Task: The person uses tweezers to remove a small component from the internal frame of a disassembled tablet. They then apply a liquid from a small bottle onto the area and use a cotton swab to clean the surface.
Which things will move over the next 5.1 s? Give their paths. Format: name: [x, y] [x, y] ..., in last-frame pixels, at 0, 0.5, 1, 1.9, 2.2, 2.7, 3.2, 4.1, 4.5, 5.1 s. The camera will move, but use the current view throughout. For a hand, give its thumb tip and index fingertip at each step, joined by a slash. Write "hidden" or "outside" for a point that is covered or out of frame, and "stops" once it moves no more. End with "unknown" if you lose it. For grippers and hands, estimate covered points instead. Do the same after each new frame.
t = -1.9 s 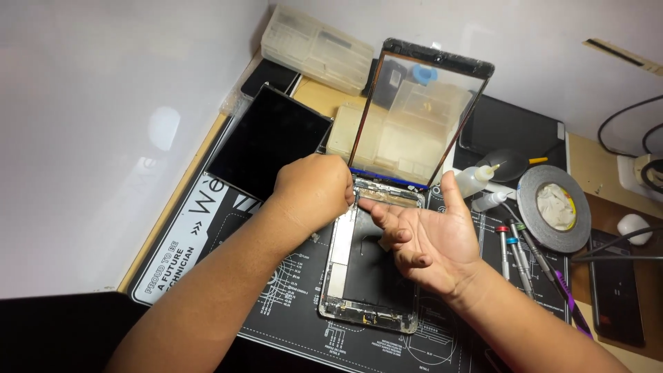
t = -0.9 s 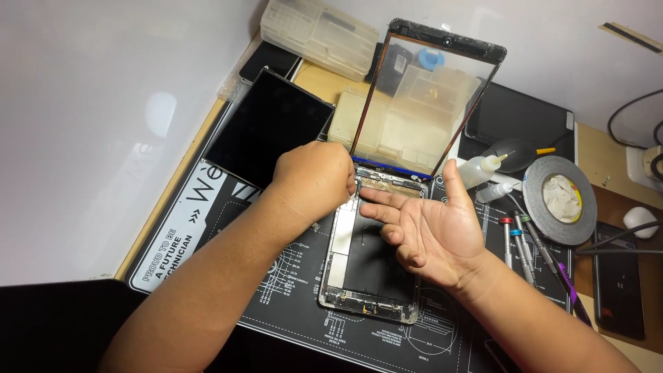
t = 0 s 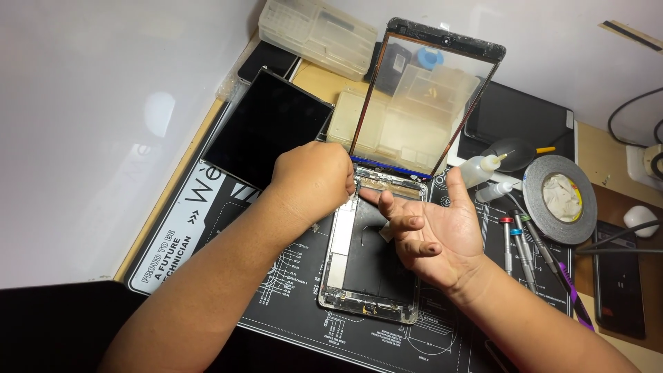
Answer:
left hand: [342, 187]/[352, 196] [342, 188]/[351, 196] [346, 188]/[346, 196] [356, 188]/[343, 188] [356, 175]/[341, 184] [352, 161]/[338, 171] [348, 167]/[335, 172] [342, 170]/[333, 173] [342, 202]/[332, 187] [346, 214]/[335, 191]
right hand: [457, 165]/[362, 195] [456, 166]/[361, 195] [441, 171]/[358, 195] [389, 194]/[385, 195] [383, 199]/[379, 199] [374, 207]/[372, 206] [383, 207]/[383, 206] [394, 181]/[360, 190] [396, 181]/[354, 194] [399, 179]/[350, 196]

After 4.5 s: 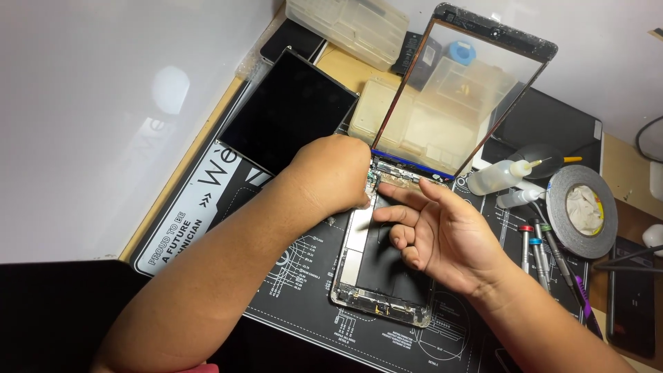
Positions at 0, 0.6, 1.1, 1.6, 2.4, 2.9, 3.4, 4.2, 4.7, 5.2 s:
left hand: [363, 195]/[353, 179] [364, 209]/[354, 184] [367, 209]/[352, 185] [364, 208]/[354, 181] [363, 206]/[355, 184] [366, 208]/[349, 183] [361, 206]/[349, 186] [365, 206]/[336, 181] [370, 207]/[339, 182] [362, 209]/[338, 179]
right hand: [424, 178]/[375, 188] [429, 177]/[373, 190] [459, 167]/[381, 190] [477, 161]/[381, 190] [478, 160]/[379, 191] [484, 162]/[381, 192] [476, 157]/[387, 189] [390, 202]/[389, 197] [389, 191]/[386, 188] [382, 194]/[391, 193]

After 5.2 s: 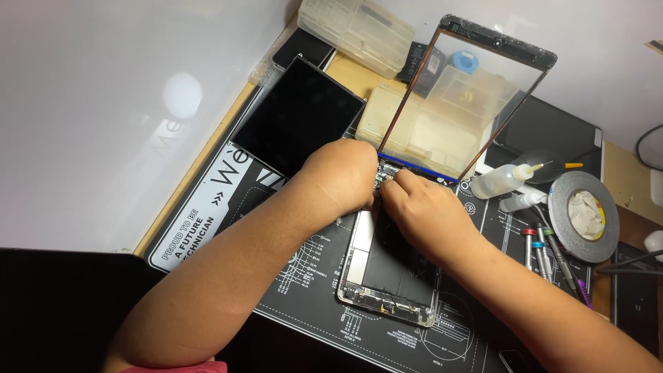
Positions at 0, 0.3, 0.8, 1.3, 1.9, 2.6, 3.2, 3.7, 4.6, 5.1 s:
left hand: [369, 210]/[345, 181] [373, 197]/[354, 183] [369, 205]/[350, 189] [361, 204]/[346, 193] [366, 207]/[346, 189] [363, 210]/[347, 203] [368, 209]/[353, 203] stops
right hand: [388, 196]/[397, 196] [390, 196]/[396, 195] [409, 188]/[411, 189] [393, 176]/[390, 188] [385, 169]/[389, 186] [382, 162]/[386, 176] [379, 175]/[389, 183] [383, 170]/[389, 182] stops

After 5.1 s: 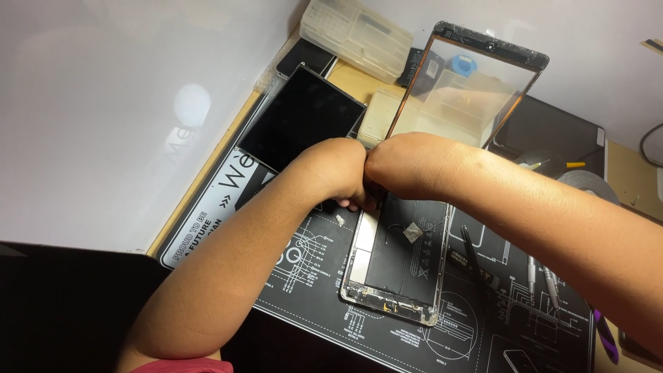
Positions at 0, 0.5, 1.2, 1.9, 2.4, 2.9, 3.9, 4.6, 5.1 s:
left hand: [373, 209]/[356, 202] [371, 209]/[353, 203] [371, 210]/[355, 205] [372, 205]/[347, 207] [372, 208]/[356, 210] [371, 207]/[357, 200] [369, 195]/[362, 196] [377, 171]/[379, 184] [378, 173]/[382, 188]
right hand: [382, 170]/[390, 184] [383, 170]/[390, 185] [392, 176]/[394, 181] [377, 207]/[385, 220] [421, 220]/[423, 230] [412, 215]/[413, 231] [416, 207]/[392, 200] [404, 224]/[399, 219] [402, 224]/[392, 218]

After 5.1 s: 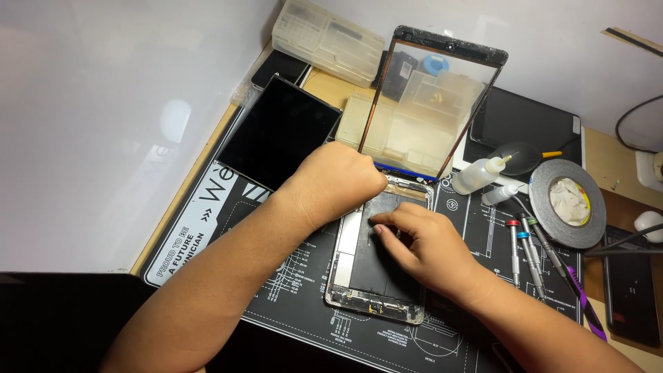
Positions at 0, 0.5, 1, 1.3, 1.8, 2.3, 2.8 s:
left hand: [355, 176]/[360, 191] [362, 192]/[357, 185] [363, 181]/[365, 174] [361, 182]/[364, 178] [361, 183]/[362, 181] [360, 191]/[361, 184] [358, 197]/[357, 190]
right hand: [380, 225]/[371, 220] [398, 208]/[382, 195] [397, 207]/[380, 194] [398, 210]/[370, 193] [399, 211]/[360, 196] [442, 175]/[370, 191] [464, 167]/[374, 192]

